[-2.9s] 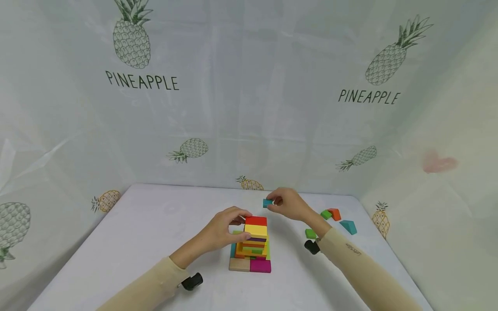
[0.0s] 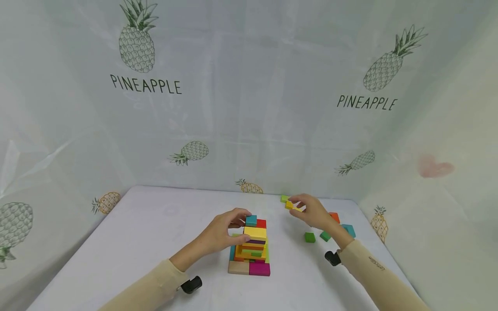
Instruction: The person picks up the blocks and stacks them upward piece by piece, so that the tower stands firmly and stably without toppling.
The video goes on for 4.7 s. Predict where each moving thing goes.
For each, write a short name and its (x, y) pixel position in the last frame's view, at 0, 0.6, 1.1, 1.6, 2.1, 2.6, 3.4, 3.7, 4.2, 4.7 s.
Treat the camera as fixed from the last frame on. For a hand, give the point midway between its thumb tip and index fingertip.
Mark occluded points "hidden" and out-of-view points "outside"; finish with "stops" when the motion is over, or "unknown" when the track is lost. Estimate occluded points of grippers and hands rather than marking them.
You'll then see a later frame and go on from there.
lime green square block: (284, 198) (284, 198) (278, 204) (276, 207) (276, 207) (265, 217) (262, 220) stops
right hand: (291, 209) (289, 204) (281, 207) (278, 211) (277, 211) (267, 221) (263, 223) (277, 213) (290, 209) (287, 210)

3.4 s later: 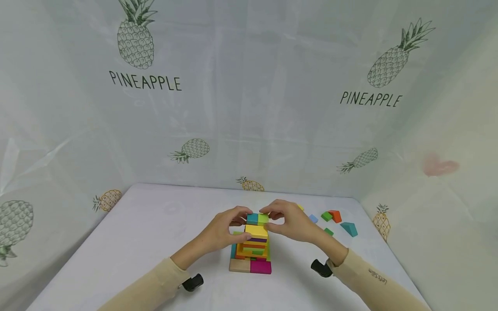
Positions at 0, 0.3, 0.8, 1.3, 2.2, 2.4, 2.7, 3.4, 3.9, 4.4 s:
golden yellow square block: (289, 204) (289, 204) (289, 204) (288, 204) (286, 214) (286, 211) (279, 213) (260, 228) (259, 228) (255, 227)
right hand: (264, 222) (279, 211) (291, 207) (289, 208) (286, 217) (286, 215) (279, 218) (259, 233) (263, 238) (259, 236)

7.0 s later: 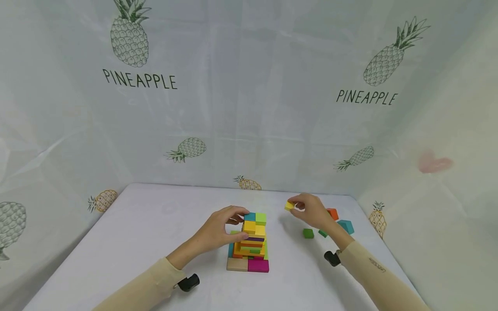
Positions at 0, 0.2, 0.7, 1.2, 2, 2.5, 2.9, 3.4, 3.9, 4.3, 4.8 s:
light yellow square block: (289, 206) (287, 208) (271, 226) (263, 229) stops
light blue square block: (309, 218) (309, 218) (309, 218) (309, 218) (309, 218) (309, 218) (309, 218) (308, 217) (308, 218) (293, 208) (262, 211)
right hand: (292, 210) (288, 213) (272, 232) (266, 236) (263, 237) (287, 222) (309, 217) (311, 220) (311, 222) (295, 211) (264, 214)

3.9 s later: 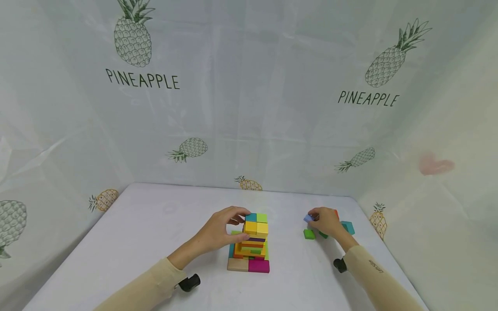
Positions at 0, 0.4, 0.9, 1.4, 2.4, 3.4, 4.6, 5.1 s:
light blue square block: (309, 219) (294, 209) (264, 211) (256, 214) (252, 215) stops
green square block: (309, 234) (309, 234) (309, 234) (309, 234) hidden (309, 233) (278, 215) (264, 216)
right hand: (312, 222) (296, 212) (265, 214) (257, 219) (255, 218) (312, 236) (279, 221) (264, 221)

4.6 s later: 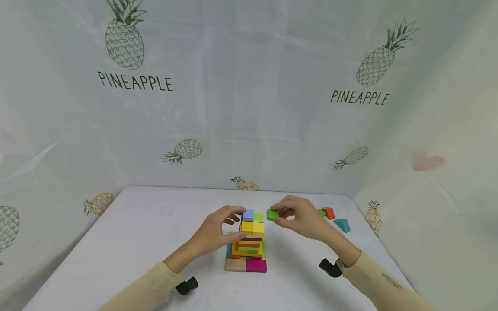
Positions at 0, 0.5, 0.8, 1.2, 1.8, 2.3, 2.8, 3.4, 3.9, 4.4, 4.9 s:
green square block: (273, 214) (259, 215) stops
dark green square block: (320, 230) (320, 230) (320, 230) (320, 230) (320, 230) (320, 230) (320, 230) (305, 225) (271, 220) (256, 226) (255, 225)
right hand: (275, 220) (260, 220) (259, 220) (259, 219) (304, 218) (322, 230) (324, 235) (308, 229) (273, 225) (256, 231) (258, 233)

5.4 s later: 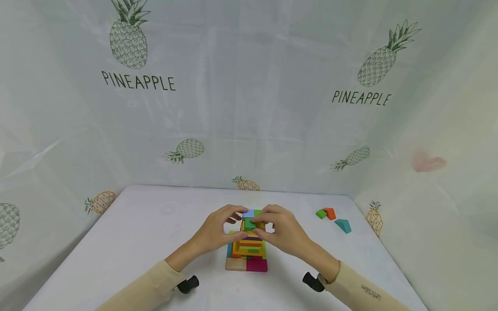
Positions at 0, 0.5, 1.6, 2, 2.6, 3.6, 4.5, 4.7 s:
green square block: (321, 213) (321, 213) (321, 212) (319, 214) (316, 218) (274, 222) (260, 223) (260, 222)
right hand: (253, 231) (254, 230) (324, 215) (321, 218) (320, 221) (276, 226) (261, 232) (261, 232)

